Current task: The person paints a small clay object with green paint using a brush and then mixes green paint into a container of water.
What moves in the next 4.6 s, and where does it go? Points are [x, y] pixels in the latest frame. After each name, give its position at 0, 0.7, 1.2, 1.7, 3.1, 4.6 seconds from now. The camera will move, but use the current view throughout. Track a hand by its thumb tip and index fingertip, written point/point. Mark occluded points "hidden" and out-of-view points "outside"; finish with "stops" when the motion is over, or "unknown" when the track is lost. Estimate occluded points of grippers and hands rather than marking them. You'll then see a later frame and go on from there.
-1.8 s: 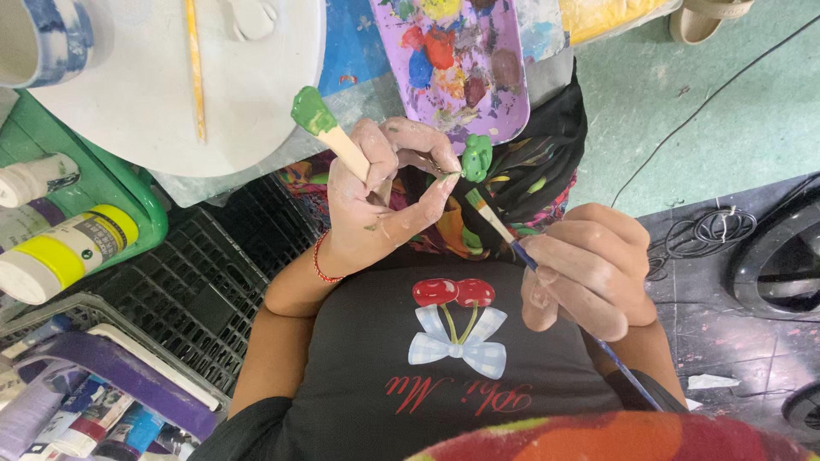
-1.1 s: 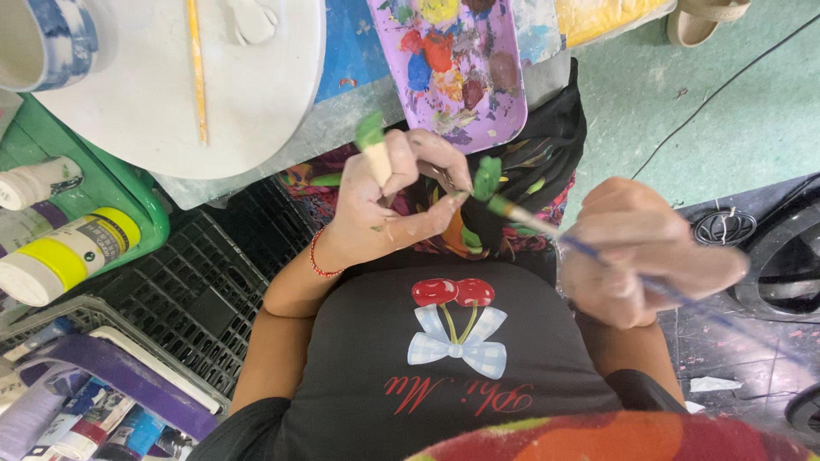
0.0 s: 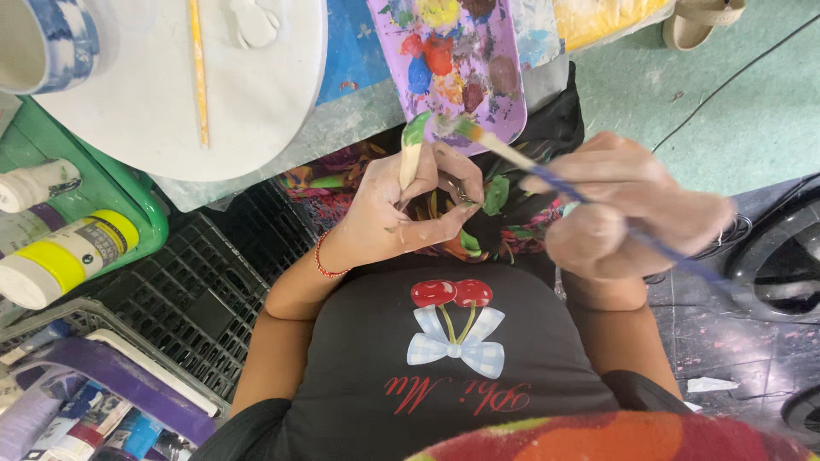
blue-handled paintbrush: [609, 215] [653, 202] [653, 218] [646, 247] [649, 273] [653, 238]
wooden stick with green paint: [410, 159] [385, 173] stops
right hand: [577, 190]/[601, 187] [648, 206]/[637, 174] [636, 218]/[645, 185] [617, 249]/[626, 212] [615, 249]/[616, 214] [632, 230]/[647, 200]

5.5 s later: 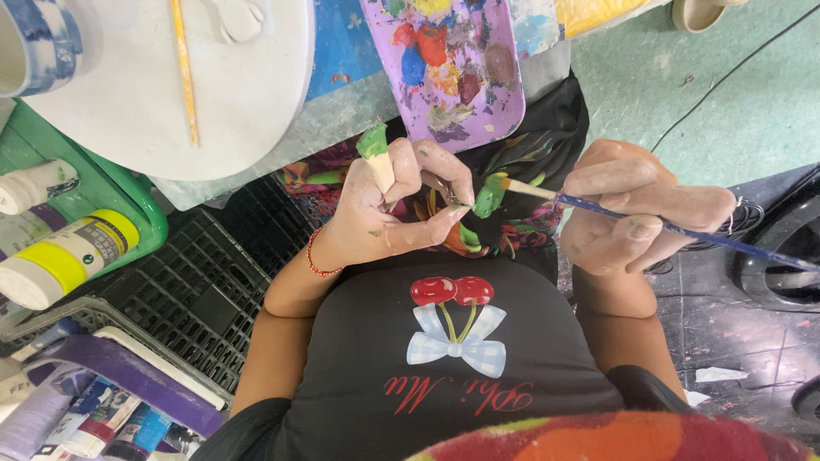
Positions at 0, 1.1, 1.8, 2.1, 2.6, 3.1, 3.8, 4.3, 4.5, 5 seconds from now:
small green clay figure: [489, 196] [482, 186] [476, 184] [475, 176] [486, 168] [495, 171] [496, 173] [473, 148] stops
blue-handled paintbrush: [656, 225] [654, 260] [649, 216] [648, 240] [609, 237] [576, 203] [606, 190] [654, 217] [653, 215] [647, 204]
wooden stick with green paint: [379, 164] [352, 135] [340, 131] [343, 136] [389, 136] [403, 126] [415, 128] [356, 151] [359, 167] [377, 189]
left hand: [455, 216]/[404, 194] [442, 203]/[387, 181] [436, 202]/[380, 177] [439, 196]/[382, 176] [459, 183]/[412, 177] [467, 190]/[417, 177] [472, 190]/[419, 181] [446, 177]/[395, 176] [449, 179]/[400, 179] [453, 194]/[397, 192]
right hand: [636, 216]/[659, 186] [673, 263]/[770, 201] [642, 202]/[639, 182] [627, 234]/[633, 202] [572, 166]/[571, 176] [528, 167]/[539, 162] [564, 156]/[568, 145] [645, 213]/[653, 175] [629, 209]/[638, 170] [618, 200]/[619, 165]

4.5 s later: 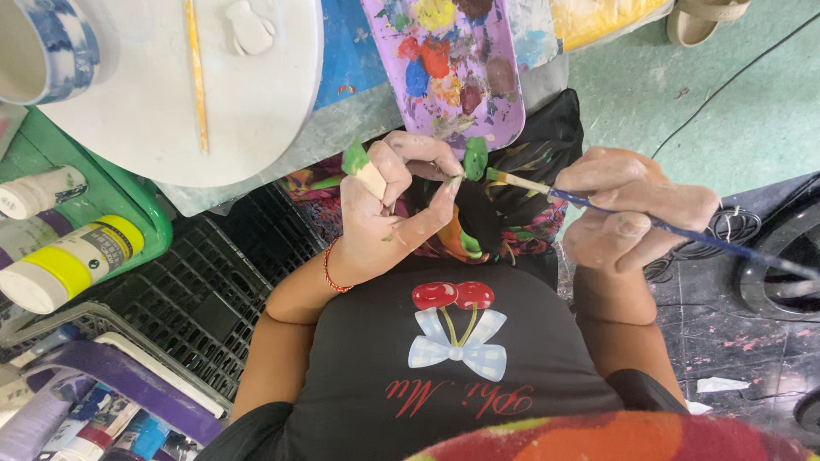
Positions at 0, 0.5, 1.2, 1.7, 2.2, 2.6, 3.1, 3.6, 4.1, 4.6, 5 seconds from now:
small green clay figure: [475, 159] [477, 163] [476, 164] [477, 166] [479, 167] [479, 169] [484, 174] [482, 182] [476, 179] [477, 176] [478, 184]
blue-handled paintbrush: [651, 222] [645, 211] [637, 259] [625, 271] [638, 276] [641, 268] [638, 233] [654, 219] [649, 267] [643, 285] [629, 291]
wooden stick with green paint: [366, 174] [383, 196] [398, 194] [387, 183] [378, 174] [376, 177] [402, 192] [361, 165] [342, 166] [339, 172] [334, 166]
left hand: [453, 186]/[406, 186] [457, 201]/[403, 198] [459, 187]/[410, 191] [459, 190]/[406, 191] [457, 184]/[404, 187] [454, 189]/[409, 184] [466, 203]/[407, 200] [450, 202]/[396, 192] [442, 203]/[386, 193] stops
right hand: [628, 216]/[636, 179] [617, 207]/[618, 174] [578, 228]/[577, 216] [562, 222]/[565, 220] [575, 235]/[580, 222] [592, 239]/[591, 230] [601, 207]/[592, 208] [653, 210]/[652, 187] [612, 226]/[599, 233] [561, 213]/[566, 217] [574, 221]/[556, 222]

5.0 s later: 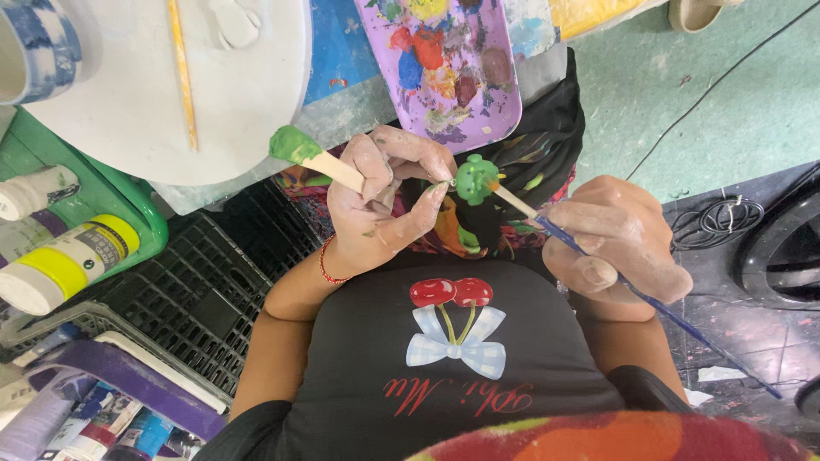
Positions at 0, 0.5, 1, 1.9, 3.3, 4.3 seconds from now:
small green clay figure: [475, 179] [472, 164] [474, 166] [473, 167] [477, 162] [479, 161]
blue-handled paintbrush: [630, 287] [646, 292] [614, 282] [612, 290] [586, 297] [583, 301]
wooden stick with green paint: [327, 163] [323, 159] [320, 157] [318, 168] [338, 189] [339, 182]
left hand: [436, 193]/[378, 185] [435, 188]/[377, 179] [435, 189]/[382, 178] [435, 191]/[382, 181] [443, 193]/[392, 191] [445, 192]/[396, 190]
right hand: [574, 217]/[556, 217] [571, 266]/[585, 256] [557, 196]/[545, 219] [559, 221]/[564, 236] [535, 237]/[578, 254] [531, 237]/[576, 257]

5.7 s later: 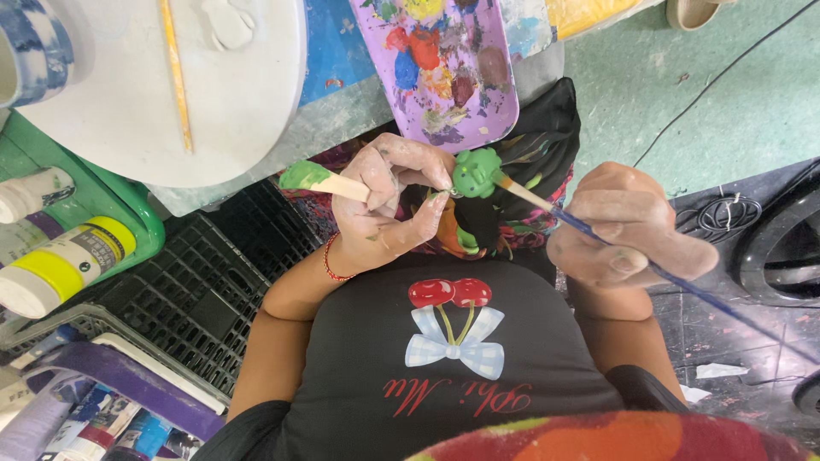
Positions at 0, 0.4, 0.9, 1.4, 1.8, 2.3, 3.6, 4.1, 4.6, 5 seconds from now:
small green clay figure: [477, 173] [475, 172] [499, 202] [503, 222] [503, 231] [502, 233] [503, 237] [493, 234] stops
blue-handled paintbrush: [651, 266] [650, 266] [666, 181] [621, 106] [574, 98] [551, 98] [586, 105] [593, 110] [619, 116] [655, 145]
wooden stick with green paint: [331, 183] [332, 187] [379, 223] [397, 236] [403, 234] [398, 220] [390, 216] [374, 209] [368, 213] [361, 216]
left hand: [440, 198]/[385, 194] [442, 202]/[388, 198] [465, 231]/[410, 219] [469, 244]/[411, 228] [468, 255]/[421, 231] [468, 252]/[417, 227] [470, 252]/[423, 226] [459, 254]/[413, 221] [459, 255]/[408, 222] [460, 254]/[404, 222]
right hand: [607, 219]/[642, 218] [611, 236]/[660, 220] [707, 180]/[678, 163] [649, 84]/[610, 106] [585, 93]/[560, 122] [554, 112]/[540, 128] [597, 103]/[566, 116] [606, 102]/[576, 102] [611, 141]/[588, 129] [636, 161]/[621, 130]

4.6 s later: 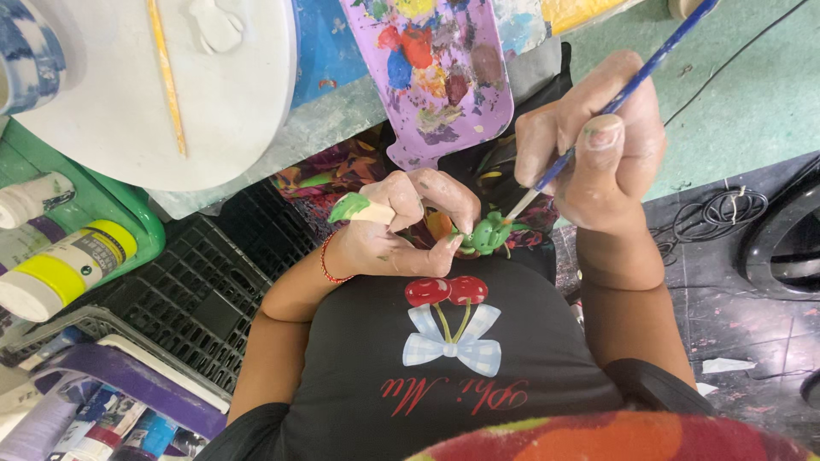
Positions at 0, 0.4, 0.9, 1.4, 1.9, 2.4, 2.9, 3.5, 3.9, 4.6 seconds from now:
small green clay figure: [488, 233] [489, 235] [485, 218] [477, 174] [479, 176] [479, 178] [477, 177] [475, 174] [475, 172] [490, 184]
blue-handled paintbrush: [612, 108] [649, 137] [659, 191] [580, 299] [579, 300] [560, 303] [583, 301] [562, 298] [568, 302] [650, 216]
wooden stick with green paint: [363, 211] [356, 215] [344, 222] [354, 238] [351, 230] [351, 217] [347, 205] [355, 197] [353, 197] [389, 230]
left hand: [456, 252]/[403, 220] [456, 251]/[399, 220] [454, 233]/[395, 215] [453, 202]/[396, 204] [452, 201]/[397, 200] [455, 198]/[398, 192] [454, 190]/[395, 187] [449, 182]/[394, 180] [452, 182]/[396, 183] [466, 205]/[413, 206]
right hand: [603, 134]/[582, 122] [630, 154]/[616, 122] [797, 158]/[773, 121] [521, 279]/[569, 262] [526, 285]/[563, 255] [519, 298]/[559, 270] [548, 305]/[583, 265] [512, 289]/[552, 251] [522, 298]/[551, 252] [621, 217]/[642, 180]

